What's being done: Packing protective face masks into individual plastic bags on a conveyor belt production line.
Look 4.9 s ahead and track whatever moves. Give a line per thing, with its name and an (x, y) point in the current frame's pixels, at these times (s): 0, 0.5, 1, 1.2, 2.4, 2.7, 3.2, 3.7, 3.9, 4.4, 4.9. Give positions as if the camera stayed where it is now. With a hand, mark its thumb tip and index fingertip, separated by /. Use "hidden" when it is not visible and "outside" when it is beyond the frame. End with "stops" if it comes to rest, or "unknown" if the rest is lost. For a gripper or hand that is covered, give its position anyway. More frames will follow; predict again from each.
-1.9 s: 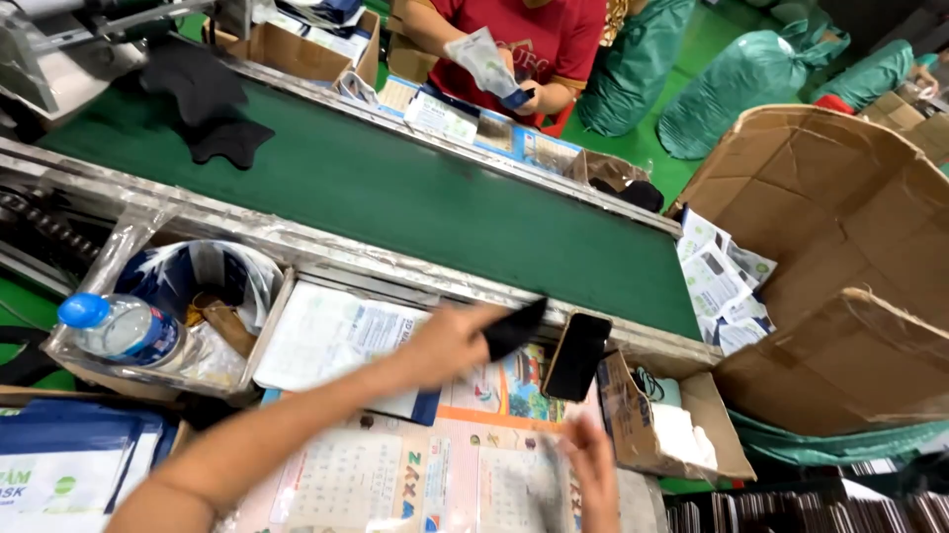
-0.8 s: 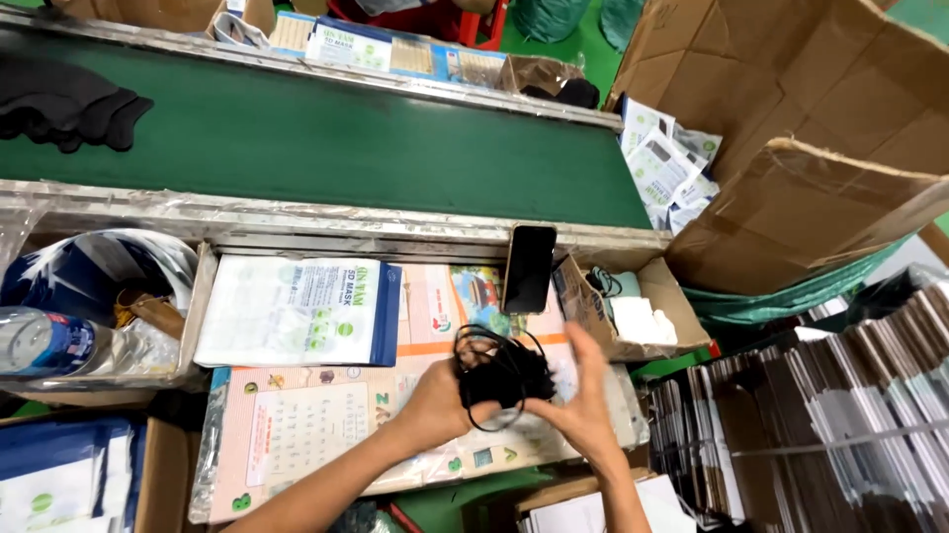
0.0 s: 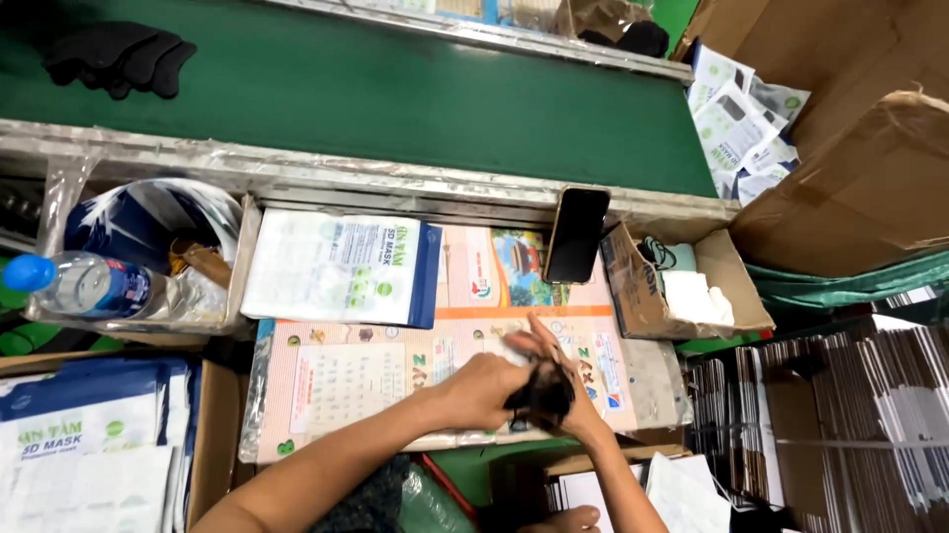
stack of black face masks: (544, 394) (559, 333) (550, 335) (570, 332) hidden hidden hidden hidden hidden hidden hidden
white and blue mask bag: (342, 268) (340, 266) (451, 311) (511, 306) (550, 367) (549, 374) (553, 386) (558, 395) (554, 389) (509, 370) (538, 381)
left hand: (521, 410)/(531, 388) (444, 287)/(430, 277) (506, 328)/(500, 325) (531, 326)/(543, 265) (572, 365)/(571, 354) (572, 367)/(576, 355) (577, 378)/(577, 372) (577, 381)/(571, 372) (578, 377)/(578, 368) (523, 319)/(511, 341) (537, 346)/(540, 321)
right hand: (516, 387)/(532, 316) (541, 350)/(554, 321) (540, 342)/(544, 322) (557, 344)/(582, 322) (583, 367)/(591, 350) (585, 367)/(597, 360) (592, 375)/(596, 372) (595, 377)/(598, 369) (589, 375)/(595, 367) (586, 374)/(590, 359) (555, 398)/(582, 356)

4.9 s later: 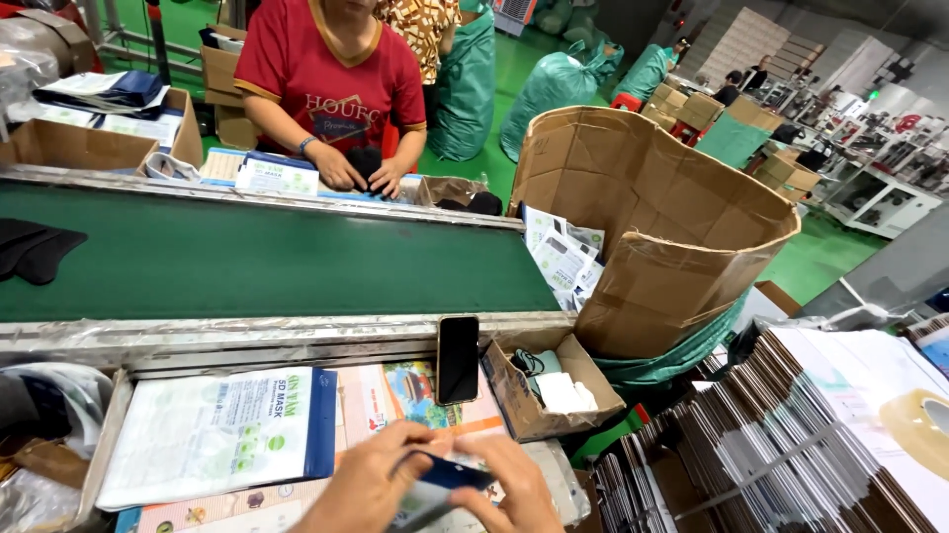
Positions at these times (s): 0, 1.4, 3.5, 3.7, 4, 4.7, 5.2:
white and blue mask bag: (437, 486) (418, 394) hidden hidden hidden hidden hidden
stack of black face masks: (33, 249) (33, 249) (312, 275) (435, 465) (514, 478) (446, 435) (454, 474)
left hand: (430, 452)/(433, 432) (327, 383)/(337, 343) (297, 308)/(302, 283) (415, 464)/(428, 428) (414, 479)/(428, 422) (454, 473)/(443, 436) outside/(433, 424)
right hand: (449, 492)/(463, 447) (493, 397)/(485, 395) (474, 479)/(480, 450) (497, 444)/(509, 398) (552, 476)/(547, 452) (490, 460)/(519, 410) (453, 503)/(461, 471)

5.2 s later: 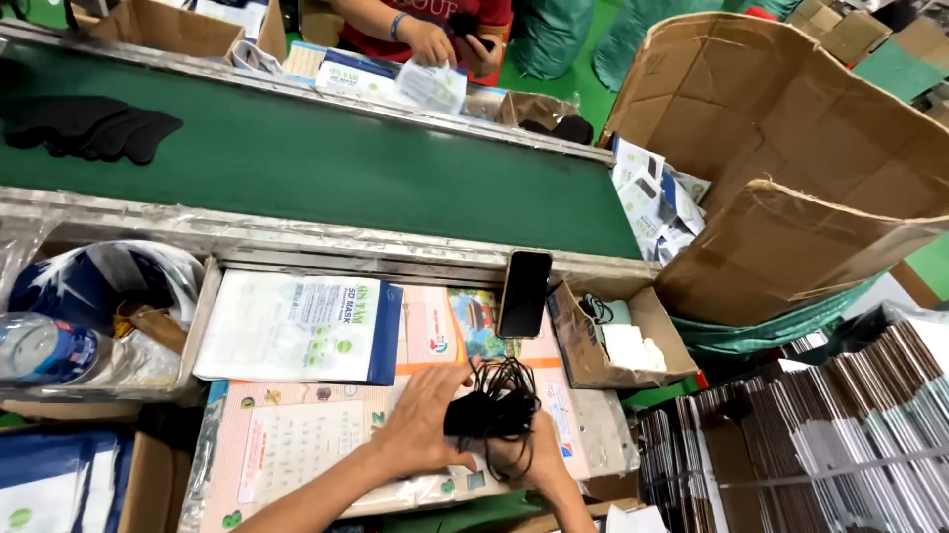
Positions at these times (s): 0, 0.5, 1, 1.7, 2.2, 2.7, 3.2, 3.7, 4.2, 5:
stack of black face masks: (491, 410) (483, 418) (491, 405) (501, 393) (517, 399) (537, 406) hidden hidden hidden hidden
white and blue mask bag: (300, 327) (300, 327) (300, 327) (379, 386) (462, 430) (436, 412) (487, 443) (487, 424) (473, 424) (607, 204)
left hand: (475, 469)/(475, 356) (474, 452)/(485, 365) (469, 361)/(458, 346) (444, 395)/(444, 390) (480, 367)/(476, 365) (517, 408)/(513, 331) (532, 487)/(540, 404) (521, 421)/(522, 402) (523, 406)/(519, 401) (417, 239)/(395, 176)
right hand: (484, 432)/(495, 403) (464, 449)/(483, 413) (484, 429)/(492, 405) (506, 415)/(504, 391) unknown

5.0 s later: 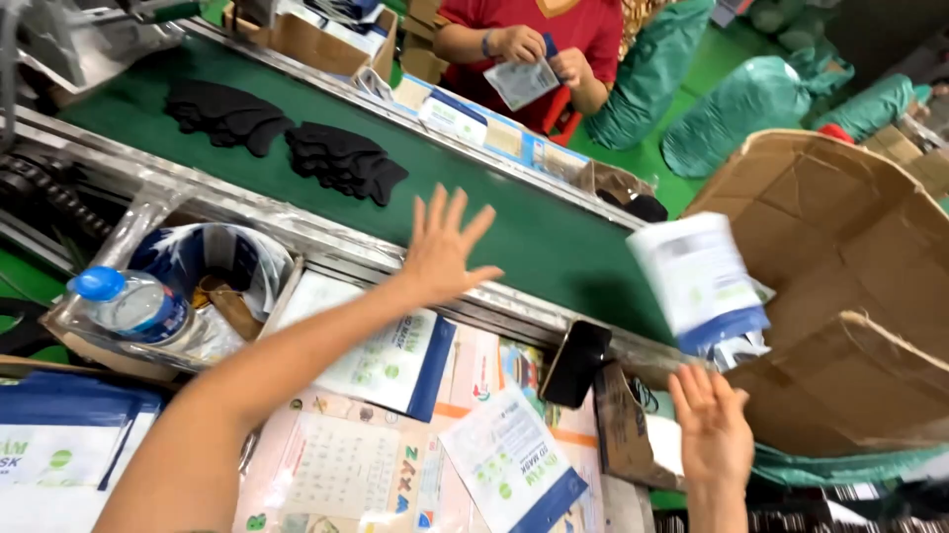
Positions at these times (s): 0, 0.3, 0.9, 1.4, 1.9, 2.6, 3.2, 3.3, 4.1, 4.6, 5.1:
white and blue mask bag: (697, 281) (740, 261) stops
stack of black face masks: (346, 161) (340, 149) (567, 365) (693, 454) (590, 462) (575, 487) (664, 486) (657, 494) (654, 513) hidden hidden
white and blue mask bag: (512, 462) (512, 462) (512, 462) (512, 462) (512, 462) (512, 462) (513, 448) (509, 425) (569, 430) (559, 516) (557, 509)
left hand: (497, 275)/(490, 208) (398, 200)/(350, 127) (515, 359)/(530, 342) (521, 426)/(526, 405) (544, 478)/(549, 428) (532, 487)/(570, 435) (560, 503)/(556, 479) (540, 476)/(536, 465) (568, 446)/(576, 407) (575, 519)/(583, 476) (575, 520)/(580, 492)
right hand: (735, 386)/(708, 370) (619, 433)/(618, 415) (589, 419)/(624, 366) (650, 445)/(655, 423) (561, 468)/(627, 416) (523, 487)/(543, 433) (618, 490)/(630, 470) (609, 502)/(618, 479) (603, 476)/(637, 455) outside/(583, 512) (576, 528)/(570, 506)

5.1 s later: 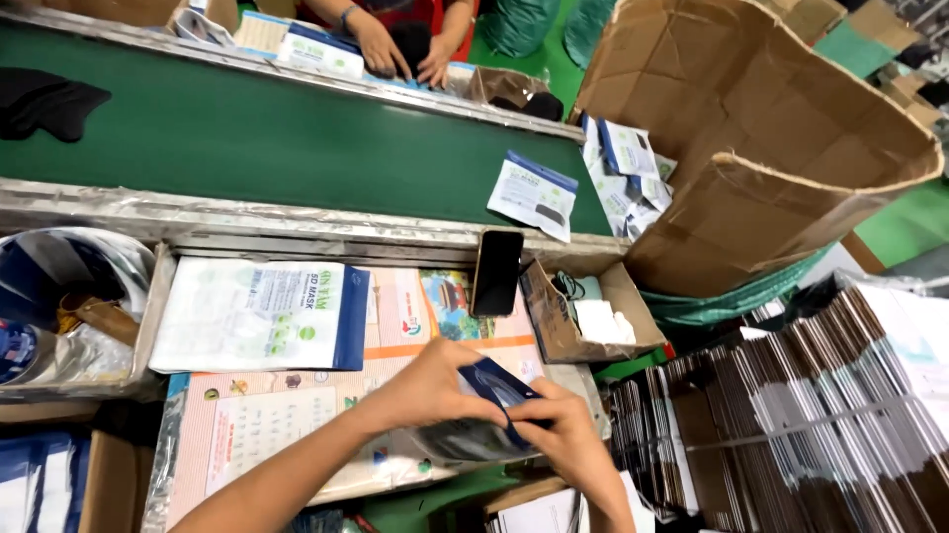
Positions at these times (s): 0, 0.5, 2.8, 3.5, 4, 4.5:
stack of black face masks: (47, 104) (47, 104) (47, 104) (433, 296) (559, 365) (483, 345)
left hand: (500, 419)/(502, 394) (514, 407)/(499, 398) (283, 181)/(236, 95) (420, 316)/(429, 297) (406, 331)/(431, 325) (472, 395)/(464, 364)
right hand: (515, 428)/(506, 412) (531, 401)/(531, 396) unknown

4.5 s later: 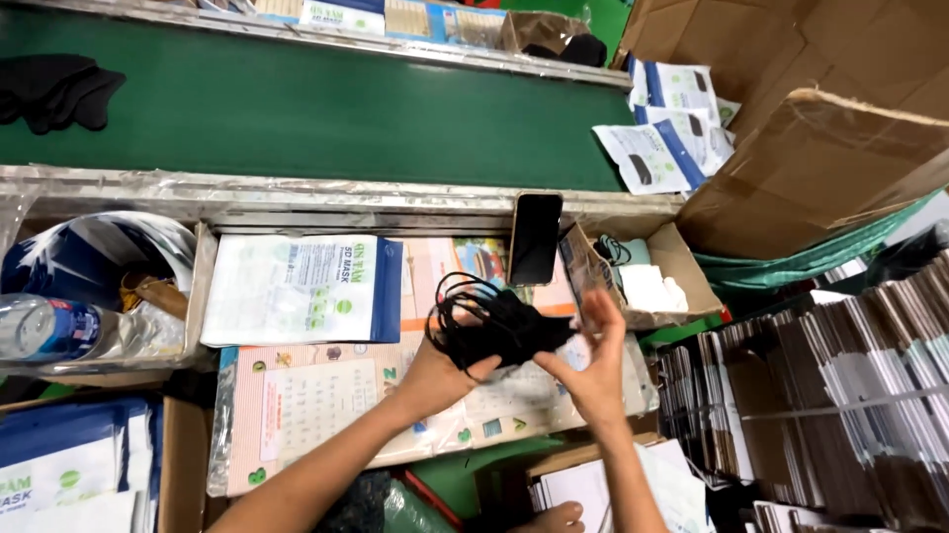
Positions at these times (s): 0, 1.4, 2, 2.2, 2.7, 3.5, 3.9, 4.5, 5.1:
stack of black face masks: (497, 329) (531, 344) (505, 347) (542, 357) hidden hidden hidden hidden hidden
white and blue mask bag: (302, 290) (298, 294) (410, 325) (484, 319) (539, 384) (537, 376) (533, 387) (489, 329) (702, 104)
white and blue mask bag: hidden hidden hidden (519, 438) (519, 438) (519, 438) (519, 438) (519, 438) (551, 373)
left hand: (500, 367)/(492, 334) (413, 285)/(397, 272) (466, 335)/(465, 332) (486, 319)/(494, 285) (550, 385)/(539, 330) (545, 361)/(544, 347) (552, 365)/(552, 357) (463, 298)/(450, 244) (506, 430)/(506, 388)
right hand: (534, 353)/(578, 297) (514, 364)/(525, 337) (502, 357)/(504, 336) (524, 350)/(534, 327) (548, 385)/(550, 371) (553, 363)/(575, 336) (565, 360)/(569, 358) (562, 312)/(554, 318) (619, 311)/(608, 298)

